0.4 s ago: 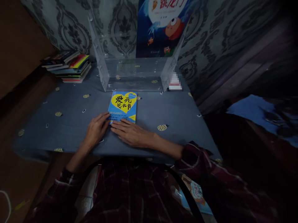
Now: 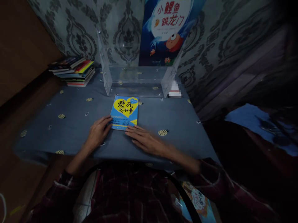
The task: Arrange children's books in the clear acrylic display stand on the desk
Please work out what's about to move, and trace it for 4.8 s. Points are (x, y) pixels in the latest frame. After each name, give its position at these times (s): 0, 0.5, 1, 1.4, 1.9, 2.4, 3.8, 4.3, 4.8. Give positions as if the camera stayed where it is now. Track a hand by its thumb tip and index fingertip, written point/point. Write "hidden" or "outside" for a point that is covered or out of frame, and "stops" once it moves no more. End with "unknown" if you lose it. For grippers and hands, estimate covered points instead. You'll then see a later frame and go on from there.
left hand: (111, 124)/(113, 119) (118, 108)/(118, 106) (118, 104)/(116, 100) (121, 105)/(119, 102) (119, 103)/(118, 98) (119, 103)/(117, 98) (117, 107)/(116, 98) (121, 107)/(119, 99) (121, 107)/(119, 99)
right hand: (132, 141)/(123, 134) (128, 114)/(128, 106) (128, 112)/(129, 104) (129, 109)/(133, 101) (135, 102)/(138, 94) (133, 110)/(133, 103) (133, 109)/(131, 107) stops

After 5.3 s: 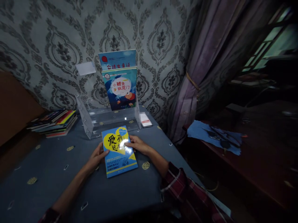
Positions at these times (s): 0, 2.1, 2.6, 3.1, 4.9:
blue book with yellow heart cover: (118, 151) (129, 112) (129, 113) (129, 106) (129, 105)
left hand: (111, 151)/(110, 141) (119, 120)/(116, 114) (120, 121)/(118, 116) (118, 114)/(117, 108) (119, 112)/(118, 109)
right hand: (123, 145)/(122, 142) (135, 113)/(133, 106) (135, 114)/(133, 108) (136, 108)/(135, 101) (135, 107)/(134, 104)

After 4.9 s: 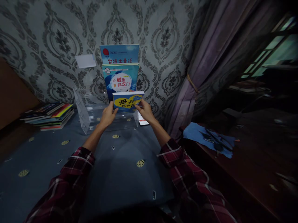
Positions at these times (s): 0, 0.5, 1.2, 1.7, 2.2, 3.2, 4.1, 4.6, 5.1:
blue book with yellow heart cover: (128, 102) (122, 104) (100, 105) (97, 106) stops
black book with colorful pictures and barcode: (40, 111) (40, 111) (40, 111) (40, 111) (40, 111) (42, 111) (42, 112) (38, 113) (37, 119)
left hand: (118, 109)/(117, 105) (113, 110)/(112, 106) (95, 111)/(93, 105) (92, 111)/(90, 104) (92, 115)/(90, 108) (53, 113)/(48, 109) (38, 125)/(41, 120) (46, 121)/(47, 114) (48, 130)/(49, 122)
right hand: (134, 105)/(133, 101) (131, 106)/(129, 102) (115, 108)/(111, 103) (112, 110)/(108, 103) (115, 118)/(110, 111) (106, 146)/(101, 146) stops

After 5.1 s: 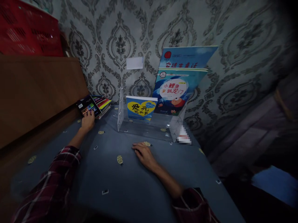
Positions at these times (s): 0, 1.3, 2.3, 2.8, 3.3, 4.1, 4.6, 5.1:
black book with colorful pictures and barcode: (88, 107) (90, 130) (110, 151) (133, 163) (151, 172) (150, 175) (147, 175) (148, 175)
left hand: (92, 118)/(93, 111) (91, 122)/(86, 122) (107, 140)/(102, 135) (123, 151)/(118, 145) (132, 156)/(132, 151) (135, 156)/(135, 151) (133, 157)/(133, 153) (133, 156)/(133, 150)
right hand: (135, 150)/(130, 149) (135, 150)/(130, 149) (138, 147)/(134, 145) (147, 153)/(142, 150) (138, 164)/(134, 157) (160, 165)/(160, 156) stops

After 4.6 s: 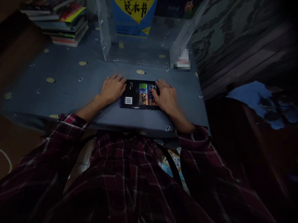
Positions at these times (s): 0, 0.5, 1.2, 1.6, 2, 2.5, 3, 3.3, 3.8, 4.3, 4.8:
black book with colorful pictures and barcode: (141, 94) (142, 94) (141, 102) (140, 105) (137, 97) (137, 98) (136, 98) (136, 98) (137, 96) (133, 92) (128, 95)
left hand: (126, 84)/(126, 82) (126, 84)/(126, 80) (121, 92)/(124, 80) (122, 103)/(132, 90) (127, 84)/(128, 84) (130, 84)/(132, 81) (130, 84)/(131, 82) (131, 85)/(133, 81) (142, 123)/(151, 112) (140, 110)/(144, 106) (152, 92)/(148, 85)
right hand: (152, 88)/(153, 81) (152, 88)/(153, 82) (155, 98)/(158, 99) (154, 105)/(153, 100) (148, 94)/(146, 92) (134, 90)/(134, 80) (151, 79)/(146, 78) (152, 80)/(147, 77) (151, 80)/(147, 78) (157, 72)/(154, 71) (156, 75)/(153, 74)

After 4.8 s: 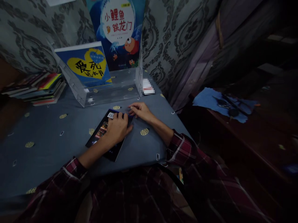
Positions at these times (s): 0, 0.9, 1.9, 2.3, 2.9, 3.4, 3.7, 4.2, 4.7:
black book with colorful pictures and barcode: (110, 133) (105, 128) stops
left hand: (130, 124)/(125, 119) (124, 124)/(122, 124) (122, 121)/(121, 118) (117, 119)/(120, 115) (112, 148)/(116, 133) (115, 146)/(116, 140) (114, 145)/(117, 141) (114, 145)/(116, 140) (99, 132)/(101, 127)
right hand: (129, 108)/(127, 108) (126, 110)/(123, 110) (125, 113)/(123, 115) (124, 115)/(119, 112) (121, 118)/(117, 112) (115, 130)/(110, 129) (115, 135)/(111, 135) (115, 137)/(115, 142) (115, 143)/(115, 146)

